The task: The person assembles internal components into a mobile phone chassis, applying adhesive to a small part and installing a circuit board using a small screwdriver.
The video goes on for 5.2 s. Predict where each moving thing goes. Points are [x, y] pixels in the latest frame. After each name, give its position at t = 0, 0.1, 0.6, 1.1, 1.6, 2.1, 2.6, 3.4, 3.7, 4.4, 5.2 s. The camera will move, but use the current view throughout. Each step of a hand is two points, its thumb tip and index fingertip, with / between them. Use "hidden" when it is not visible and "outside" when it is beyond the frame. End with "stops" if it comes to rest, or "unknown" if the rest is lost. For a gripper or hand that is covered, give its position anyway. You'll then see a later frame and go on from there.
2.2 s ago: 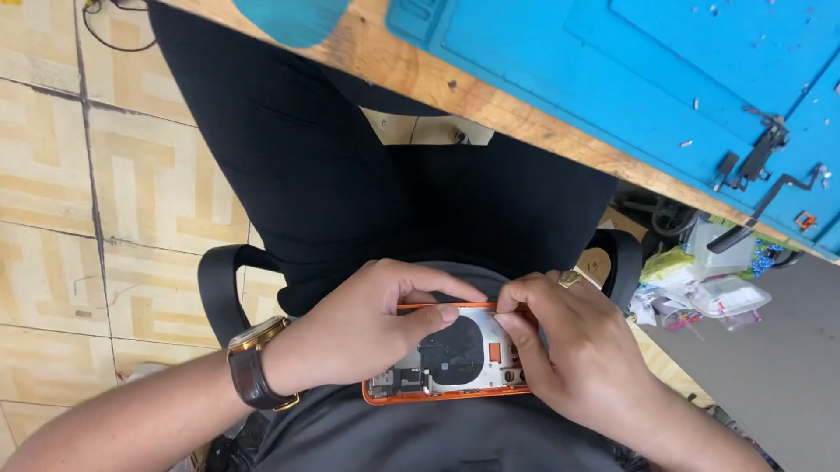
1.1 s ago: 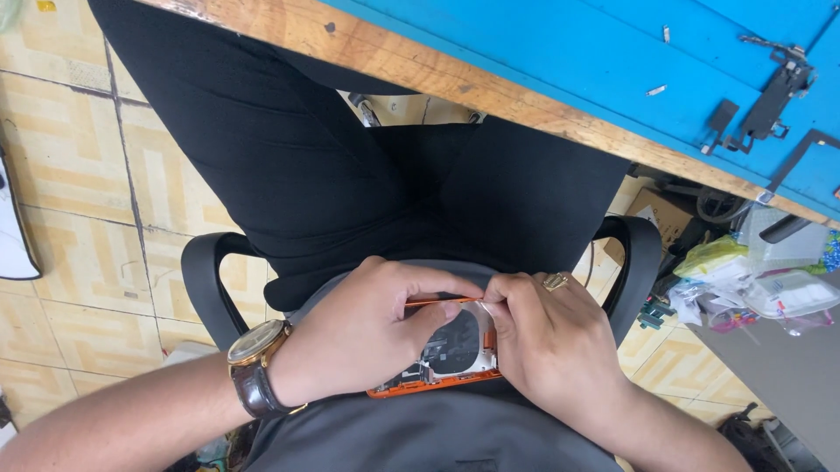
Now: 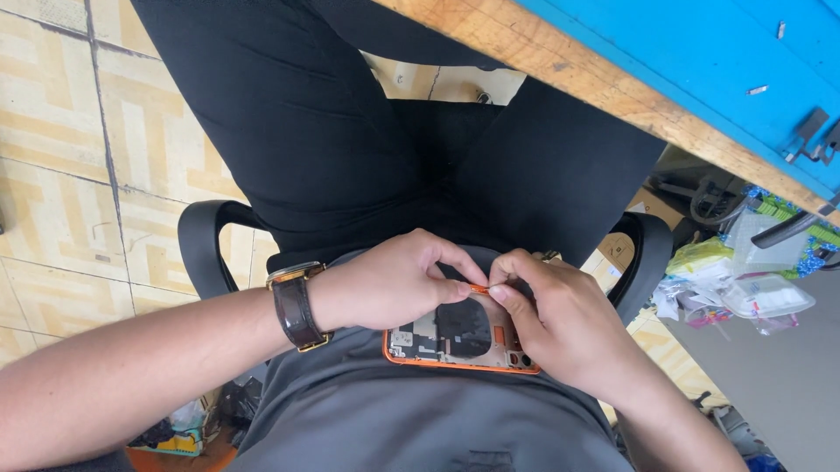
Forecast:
orange phone chassis: [461, 329] [460, 330] [457, 333] [457, 332] [457, 333] [458, 338] [458, 341] [460, 342] [484, 343] [529, 347] [508, 341]
left hand: [473, 287]/[489, 298] [473, 288]/[487, 298] [469, 289]/[481, 303] [466, 289]/[478, 298] [465, 291]/[480, 303] [465, 295]/[493, 308] [465, 294]/[495, 306] [472, 298]/[499, 309] [491, 318]/[513, 317] [512, 326]/[563, 310] [501, 314]/[551, 307]
right hand: [502, 287]/[504, 300] [502, 287]/[505, 297] [505, 292]/[509, 299] [501, 289]/[503, 295] [500, 294]/[502, 299] [515, 305]/[500, 299] [502, 303]/[499, 306] [509, 306]/[508, 310] [538, 323]/[526, 316] outside [816, 9]/outside

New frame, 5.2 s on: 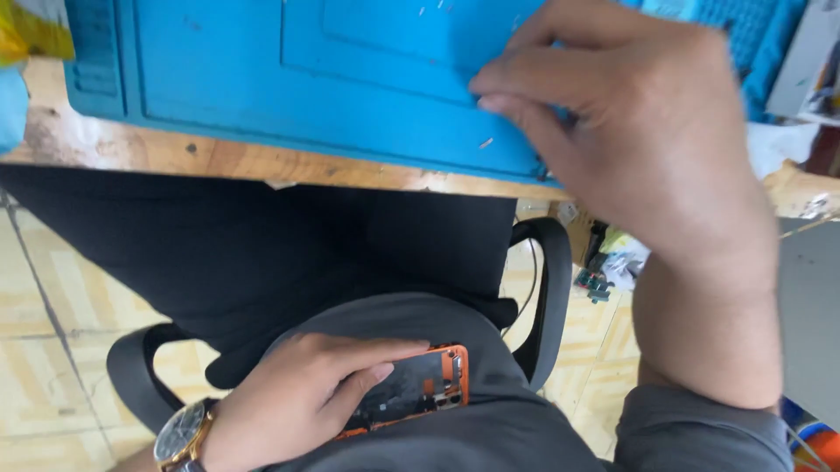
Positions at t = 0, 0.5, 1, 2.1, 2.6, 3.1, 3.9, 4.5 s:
orange phone chassis: [398, 392] [396, 383] [417, 373] [422, 374] [430, 375] [436, 377] [408, 376] [393, 388]
tiny orange side button: [710, 106] [710, 106] [710, 106] [710, 106] [717, 97] hidden hidden [428, 357]
tiny orange side button: hidden hidden [713, 152] [749, 114] [723, 126] [702, 136] stops
left hand: [386, 370]/[430, 348] [384, 364]/[433, 341] [394, 356]/[430, 335] [398, 358]/[430, 329] [408, 358]/[440, 336] [407, 375]/[442, 359] [382, 382]/[422, 353] [357, 380]/[417, 355]
right hand: [490, 91]/[489, 86] [555, 37]/[557, 46] [744, 147]/[744, 135] [776, 123]/[769, 117] [734, 112]/[746, 96] [611, 243]/[607, 266] [457, 368]/[450, 356] [459, 365]/[430, 360]

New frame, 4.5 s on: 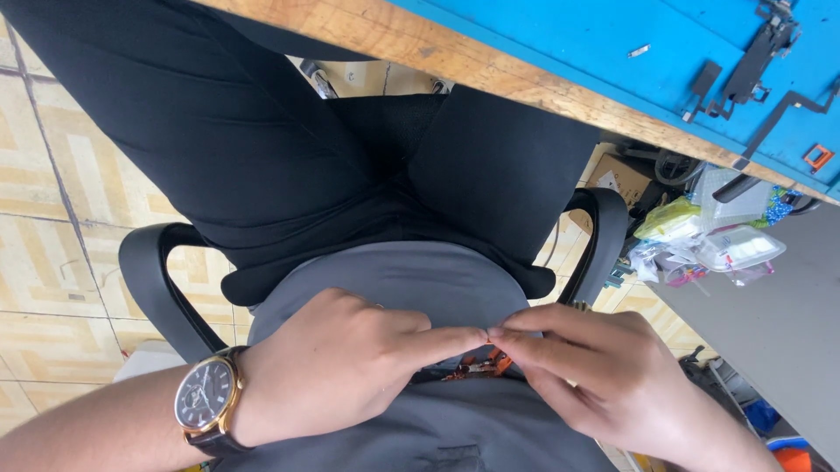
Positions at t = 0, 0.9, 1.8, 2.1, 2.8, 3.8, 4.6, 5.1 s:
orange phone chassis: [449, 362] [455, 372] [421, 342] [408, 337] [399, 337] [401, 338] [416, 372] [435, 362]
small silver metal clip: hidden outside [533, 274] [455, 280] [442, 281] hidden hidden hidden
left hand: [409, 345]/[481, 331] [425, 374]/[519, 352] [418, 294]/[484, 282] [407, 289]/[457, 278] [397, 291]/[449, 283] [397, 289]/[448, 282] [408, 333]/[483, 294] [397, 347]/[487, 294]
right hand: [527, 351]/[498, 339] outside [558, 265]/[551, 267] [466, 275]/[465, 286] [451, 275]/[451, 283] [455, 272]/[451, 280] [490, 308]/[484, 290] [492, 309]/[496, 288]

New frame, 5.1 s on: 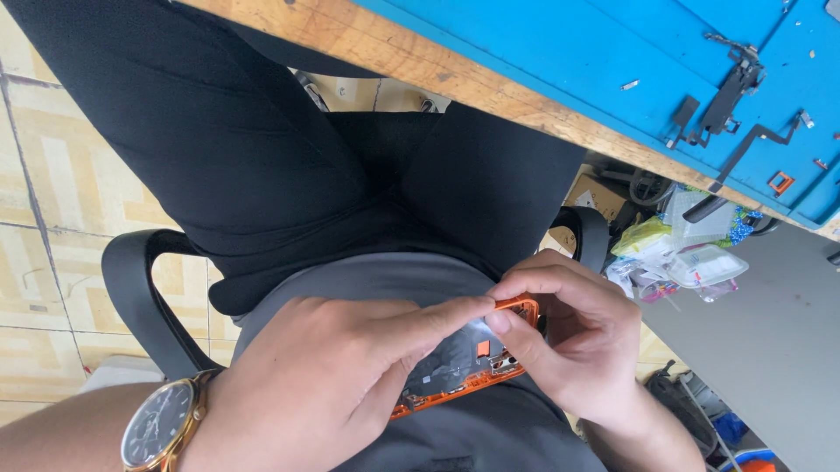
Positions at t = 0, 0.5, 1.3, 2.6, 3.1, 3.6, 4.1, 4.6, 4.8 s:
orange phone chassis: [444, 359] [475, 347] [496, 342] [559, 274] [652, 399] [546, 319] [579, 347] [581, 329] [570, 324]
tiny orange side button: [819, 163] [819, 163] [819, 163] [819, 163] [819, 163] [814, 177] [672, 246] [521, 318] [519, 318]
left hand: [409, 345]/[492, 296] [443, 343]/[503, 298] [465, 328]/[504, 287] [550, 335]/[519, 255] [619, 382]/[614, 278] [505, 295]/[506, 260] [517, 343]/[545, 307] [501, 329]/[558, 319] [502, 325]/[552, 316]
right hand: [494, 310]/[497, 292] [525, 312]/[525, 291] [529, 293]/[524, 277] [596, 328]/[580, 274] [713, 371]/[648, 307] outside outside/[838, 257] [614, 348]/[590, 319] [595, 344]/[583, 317]

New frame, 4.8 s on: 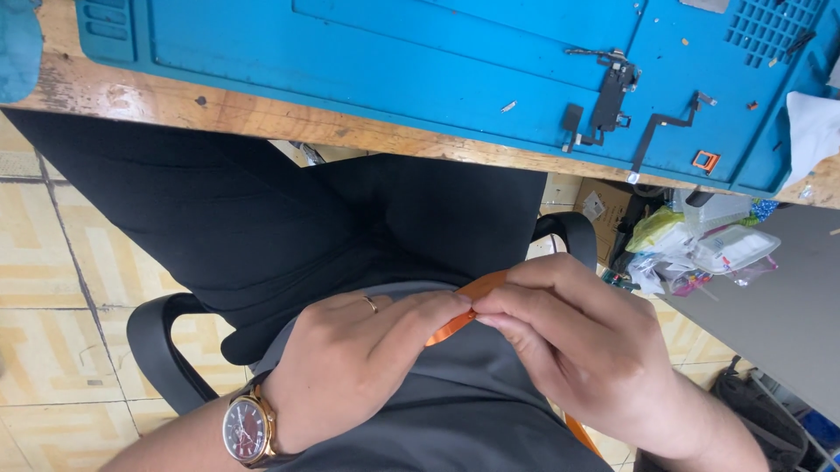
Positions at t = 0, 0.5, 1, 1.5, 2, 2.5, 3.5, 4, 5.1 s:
orange phone chassis: [475, 304] [460, 312] [464, 307] [459, 313] [499, 341] [522, 363] [431, 316] [387, 297] [371, 297]
small silver metal clip: [509, 106] [509, 106] [509, 106] [509, 106] [509, 106] [509, 106] [503, 119] [412, 254] [415, 248]
tiny orange side button: [474, 313] [475, 313] [487, 329] hidden hidden hidden hidden hidden hidden
left hand: [424, 315]/[460, 300] [418, 324]/[453, 299] [457, 351]/[462, 321] [420, 339]/[443, 307] [442, 328]/[459, 296] [490, 343]/[511, 324] [392, 286]/[415, 267] [351, 269]/[380, 254] [331, 276]/[358, 255]
right hand: [494, 318]/[483, 297] [485, 317]/[480, 300] [508, 342]/[490, 317] [484, 346]/[470, 318] [542, 312]/[509, 299] [607, 303]/[579, 290] [514, 111]/[511, 116] [399, 249]/[411, 246] [389, 249]/[411, 242]

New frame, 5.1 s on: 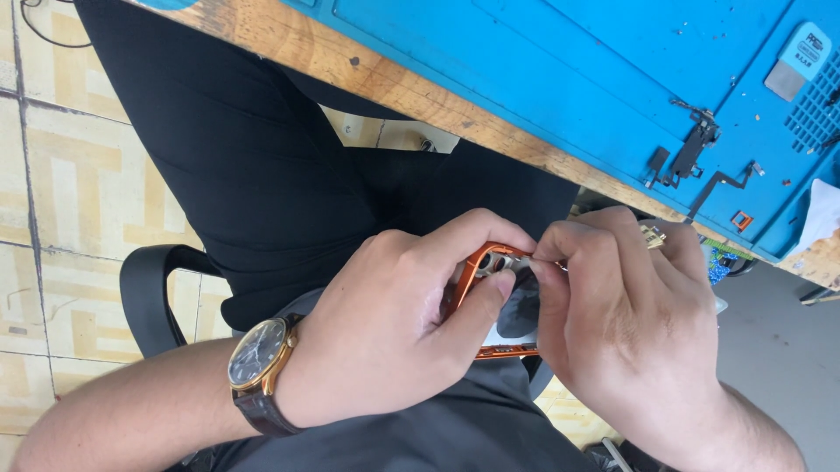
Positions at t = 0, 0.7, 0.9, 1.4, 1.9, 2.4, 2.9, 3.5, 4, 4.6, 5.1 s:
orange phone chassis: [522, 304] [521, 303] [525, 306] [528, 308] [527, 308] [528, 311] [528, 312] [523, 308] [530, 308] [532, 318] [539, 323]
left hand: [504, 277]/[527, 259] [505, 277]/[536, 260] [512, 280]/[542, 260] [510, 281]/[542, 257] [512, 276]/[539, 259] [511, 276]/[540, 259] [510, 280]/[540, 261] [507, 276]/[534, 261] [507, 278]/[534, 258] [513, 286]/[541, 266] [519, 283]/[549, 270]
right hand: [537, 258]/[558, 255] [545, 257]/[566, 258] [549, 255]/[567, 262] [555, 259]/[573, 255] [554, 257]/[568, 256] [553, 264]/[565, 255] [554, 265]/[571, 256] [546, 261]/[561, 259] [545, 270]/[556, 258] [549, 277]/[555, 261] [565, 290]/[555, 261]

